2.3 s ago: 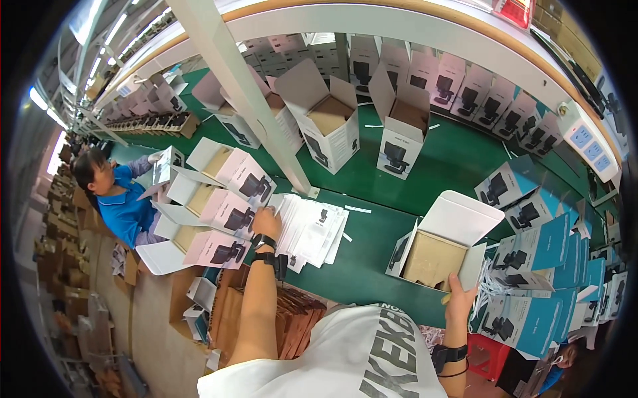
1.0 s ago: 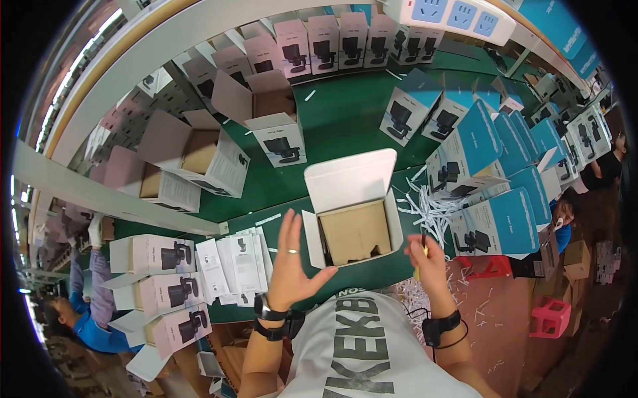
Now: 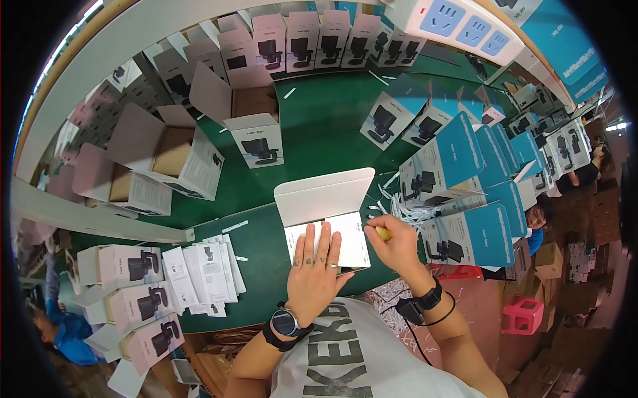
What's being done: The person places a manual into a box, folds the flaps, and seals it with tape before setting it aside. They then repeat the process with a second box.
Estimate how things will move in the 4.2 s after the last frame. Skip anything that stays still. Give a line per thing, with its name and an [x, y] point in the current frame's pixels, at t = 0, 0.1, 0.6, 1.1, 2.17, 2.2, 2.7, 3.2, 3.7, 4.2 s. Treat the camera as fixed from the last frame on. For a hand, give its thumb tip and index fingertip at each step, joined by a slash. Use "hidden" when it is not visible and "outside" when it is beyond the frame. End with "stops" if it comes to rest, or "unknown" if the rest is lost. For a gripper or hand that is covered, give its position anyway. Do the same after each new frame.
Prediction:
white product box with teal lid: [325, 234] [323, 232] [323, 231] [321, 232] [312, 248] [312, 249] [301, 251] [297, 251] [289, 252] [280, 247]
yellow utility knife: [381, 232] [375, 235] [409, 233] [304, 229] [367, 250] [360, 254] [288, 252] [308, 261] [346, 287] [330, 286]
left hand: [349, 276]/[337, 234] [349, 275]/[336, 233] [348, 274]/[339, 238] [343, 274]/[335, 254] [326, 279]/[321, 251] [325, 277]/[320, 251] [314, 280]/[312, 265] [314, 282]/[304, 254] [279, 284]/[257, 244] [264, 282]/[259, 257]
right hand: [368, 230]/[372, 225] [364, 233]/[368, 227] [400, 232]/[403, 222] [304, 231]/[304, 226] [359, 243]/[349, 229] [349, 263]/[339, 249] [282, 257]/[278, 251] [301, 266]/[297, 254] [324, 287]/[325, 264] [317, 277]/[317, 265]

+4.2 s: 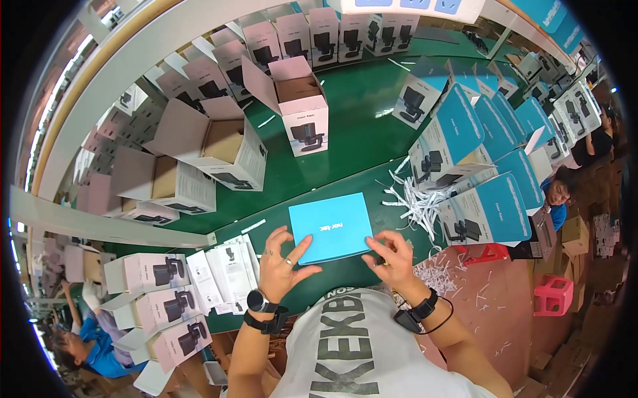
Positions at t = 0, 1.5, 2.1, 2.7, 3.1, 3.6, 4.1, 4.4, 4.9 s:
white product box with teal lid: [331, 228] [396, 98] [378, 100] stops
white product box with teal lid: [301, 111] [301, 111] [324, 230] [340, 225] [334, 236] [327, 242] [322, 246] [320, 243] [323, 240]
yellow utility knife: [384, 261] [398, 285] hidden hidden hidden [397, 244] [378, 247] [378, 243] [372, 237]
white folded manual: hidden hidden hidden [203, 282] [247, 299] [282, 273] hidden hidden hidden
left hand: [318, 267]/[313, 239] [374, 112]/[368, 87] [271, 260]/[285, 241] [212, 283]/[201, 280] [264, 301]/[239, 290] [301, 276]/[259, 246] [307, 274]/[276, 247] [311, 272]/[274, 246] [358, 275]/[344, 233]
right hand: [369, 255]/[370, 241] [390, 285]/[387, 279] [356, 236]/[366, 204] [369, 236]/[378, 214] [359, 246]/[369, 221] [382, 259]/[377, 230] [356, 252]/[365, 233] [354, 247]/[367, 226] [365, 245]/[371, 230]

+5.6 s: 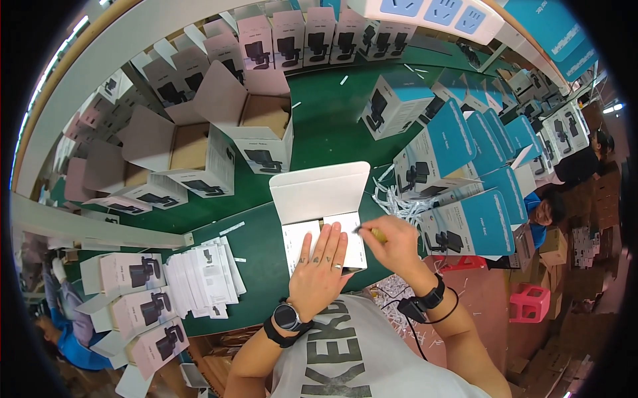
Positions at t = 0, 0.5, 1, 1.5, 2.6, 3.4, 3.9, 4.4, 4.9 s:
white product box with teal lid: [322, 234] [323, 233] [325, 237] [320, 230] [311, 252] [305, 254] [306, 251] [311, 241] [311, 240]
yellow utility knife: [375, 234] [373, 233] [392, 231] [300, 236] hidden [294, 267] [375, 289] [363, 278] [354, 284]
left hand: [349, 276]/[343, 235] [350, 275]/[344, 237] [341, 277]/[342, 248] [337, 281]/[341, 259] [316, 279]/[316, 259] [310, 286]/[309, 265] [296, 282]/[278, 246] [290, 281]/[285, 253] [328, 277]/[339, 239]
right hand: [365, 233]/[369, 227] [362, 241]/[365, 234] [387, 233]/[386, 220] [297, 239]/[296, 233] [342, 264]/[328, 246] [292, 272]/[289, 264] [357, 294]/[360, 259] [344, 270]/[349, 258] [342, 278]/[341, 271]

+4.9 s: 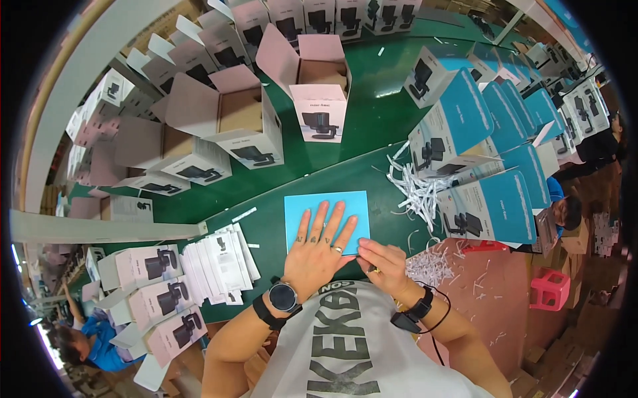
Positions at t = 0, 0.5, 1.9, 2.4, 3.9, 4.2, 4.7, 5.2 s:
white product box with teal lid: [327, 224] [339, 212] [414, 90] stops
white product box with teal lid: [319, 92] [319, 92] [328, 103] [347, 218] [307, 231] [307, 231] [307, 231] [312, 225]
yellow utility knife: [374, 269] [379, 242] [423, 252] [394, 246] [387, 250] [379, 286] [319, 268] [372, 238]
white folded manual: hidden hidden hidden [197, 270] [256, 261] [254, 259] hidden hidden
left hand: [347, 261]/[357, 222] [346, 246]/[342, 199] [315, 136]/[325, 130] [198, 269]/[182, 264] [273, 263]/[259, 247] [266, 264]/[253, 248] [282, 270]/[267, 243] [342, 267]/[317, 221]
right hand: [361, 263]/[360, 254] [364, 232]/[366, 227] [411, 246]/[410, 242] [386, 224]/[389, 208] [376, 255]/[372, 249] [365, 300]/[345, 287] [307, 271]/[291, 243] [350, 245]/[358, 233]

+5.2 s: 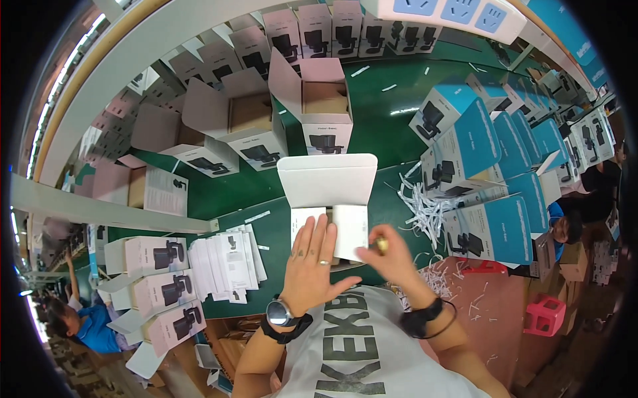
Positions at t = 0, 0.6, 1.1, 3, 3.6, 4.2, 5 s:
white product box with teal lid: [329, 227] [330, 228] [330, 228] [315, 234] [293, 253] [286, 252] [288, 255]
yellow utility knife: [381, 245] [387, 211] [385, 223] [401, 229] [323, 265] [281, 271] [337, 290]
left hand: [352, 268]/[334, 224] [366, 265]/[348, 223] [366, 265]/[347, 225] [337, 272]/[330, 248] [305, 281]/[300, 262] [299, 283]/[293, 265] [281, 285]/[255, 248]
right hand: [360, 249]/[369, 240] [377, 210]/[380, 202] [376, 223]/[378, 215] [381, 234]/[385, 218] [320, 272]/[305, 254] [275, 280]/[268, 272] [323, 296]/[322, 267]

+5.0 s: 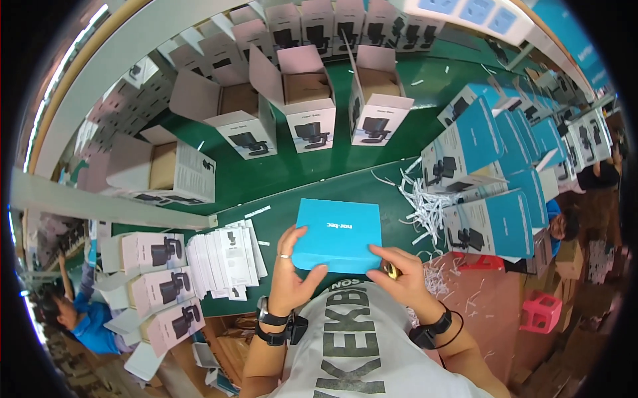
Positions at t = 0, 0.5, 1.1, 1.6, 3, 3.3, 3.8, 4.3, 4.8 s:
white product box with teal lid: [338, 236] [333, 226] [327, 228] [321, 223] [223, 154] stops
white product box with teal lid: [377, 101] [377, 101] [377, 101] [377, 101] [329, 229] [330, 243] [330, 243] [329, 242] [323, 240]
yellow utility knife: [390, 269] [384, 265] [359, 269] [360, 257] [333, 246] [403, 275] [386, 287] [388, 255] [365, 227]
left hand: [328, 269]/[302, 229] [310, 264]/[307, 244] [344, 259]/[341, 222] [326, 255]/[315, 211] [203, 270]/[188, 261] [183, 270]/[160, 263] [308, 271]/[293, 243] [310, 277]/[284, 247] [352, 278]/[339, 236]
right hand: [374, 277]/[375, 246] [367, 258]/[370, 244] [356, 261]/[349, 248] [345, 251]/[344, 240] [316, 245]/[318, 240] [397, 259]/[396, 253] [392, 259]/[384, 259] [374, 243]/[374, 235] [365, 233]/[369, 221]

